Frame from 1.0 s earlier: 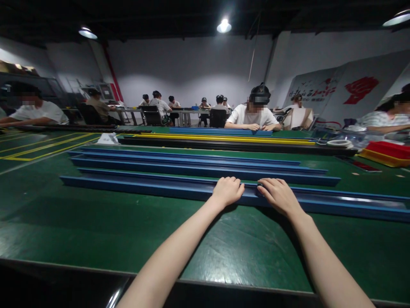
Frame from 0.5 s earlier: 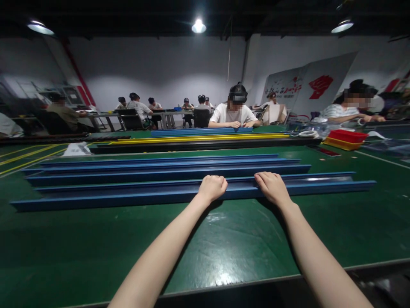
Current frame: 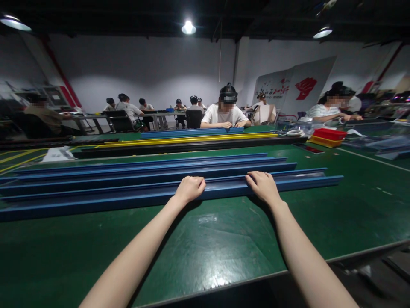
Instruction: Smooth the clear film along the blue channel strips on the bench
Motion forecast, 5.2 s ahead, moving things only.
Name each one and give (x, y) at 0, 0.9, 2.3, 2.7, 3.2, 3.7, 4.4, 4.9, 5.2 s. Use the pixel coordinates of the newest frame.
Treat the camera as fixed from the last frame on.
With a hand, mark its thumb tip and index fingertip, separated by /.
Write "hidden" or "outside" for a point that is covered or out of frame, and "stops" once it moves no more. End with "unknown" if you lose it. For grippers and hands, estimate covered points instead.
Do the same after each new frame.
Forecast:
long blue channel strip: (168, 195) (161, 195) (147, 196) (149, 196) (146, 197) (136, 195) (126, 195) stops
left hand: (203, 181)/(203, 186) (198, 179)/(198, 180) (193, 183)/(195, 182) (207, 181)/(207, 181) (217, 183)/(213, 186) (207, 181)/(205, 184) (200, 180)/(198, 181) (199, 182)/(198, 182) (197, 182)/(196, 183)
right hand: (246, 177)/(246, 175) (242, 177)/(244, 177) (246, 177)/(245, 179) (243, 176)/(243, 182) (236, 177)/(237, 183) (234, 178)/(234, 178) (234, 178)/(234, 175) (237, 178)/(236, 175) (235, 180)/(236, 178)

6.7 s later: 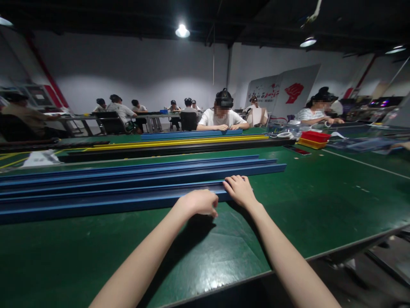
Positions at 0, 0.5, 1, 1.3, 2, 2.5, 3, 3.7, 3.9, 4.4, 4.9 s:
clear plastic film strip: hidden hidden (134, 237) (135, 234) (157, 200) (147, 200) (145, 201) (136, 199) (136, 200) (132, 196) (135, 199)
left hand: (216, 215)/(216, 209) (214, 234)/(212, 218) (214, 230)/(211, 225) (213, 222)/(209, 224) (206, 179)/(206, 181) (202, 178)/(200, 180) (209, 186)/(205, 188) (209, 184)/(211, 180) (209, 184)/(211, 181) (209, 186)/(208, 182) (211, 184)/(213, 180)
right hand: (224, 183)/(225, 183) (224, 183)/(225, 183) (224, 184)/(224, 183) (225, 183)/(224, 181) (225, 181)/(221, 173) (214, 190)/(211, 180) (232, 182)/(227, 180) (219, 185)/(217, 180) (227, 183)/(224, 181) (240, 182)/(235, 178) (226, 183)/(224, 183)

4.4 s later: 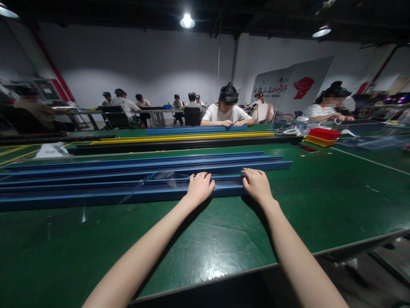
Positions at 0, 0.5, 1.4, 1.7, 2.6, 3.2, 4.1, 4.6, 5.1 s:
left hand: (213, 181)/(212, 177) (215, 179)/(217, 175) (211, 182)/(218, 177) (217, 183)/(218, 183) (217, 180)/(216, 181) (212, 180)/(208, 181) (217, 183)/(216, 185) (208, 175)/(205, 179) (218, 183)/(217, 183)
right hand: (245, 177)/(240, 173) (230, 178)/(229, 178) (231, 179)/(232, 179) (228, 180)/(229, 180) (233, 177)/(234, 182) (237, 174)/(237, 179) (230, 178)/(231, 183) (242, 171)/(243, 179) (229, 178)/(231, 183)

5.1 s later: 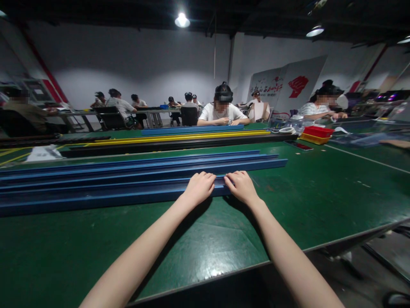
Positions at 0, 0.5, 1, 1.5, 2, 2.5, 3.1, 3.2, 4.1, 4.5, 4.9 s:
long blue channel strip: (123, 198) (123, 197) (124, 197) (123, 197) (124, 196) (125, 197) (131, 196) (132, 196) (137, 197) stops
clear plastic film strip: (133, 192) (133, 192) (133, 193) (133, 193) (133, 192) (133, 192) (138, 192) (138, 193) (142, 194) stops
left hand: (214, 182)/(213, 182) (206, 174)/(202, 179) (210, 178)/(209, 180) (211, 177)/(206, 181) (211, 177)/(206, 181) (217, 183)/(212, 185) (220, 191)/(220, 186) stops
right hand: (225, 178)/(227, 183) (236, 172)/(236, 178) (225, 179)/(225, 182) (235, 173)/(235, 176) (230, 177)/(232, 180) (244, 170)/(241, 174) (249, 173)/(251, 184) (249, 174)/(253, 185) (249, 176)/(249, 184) stops

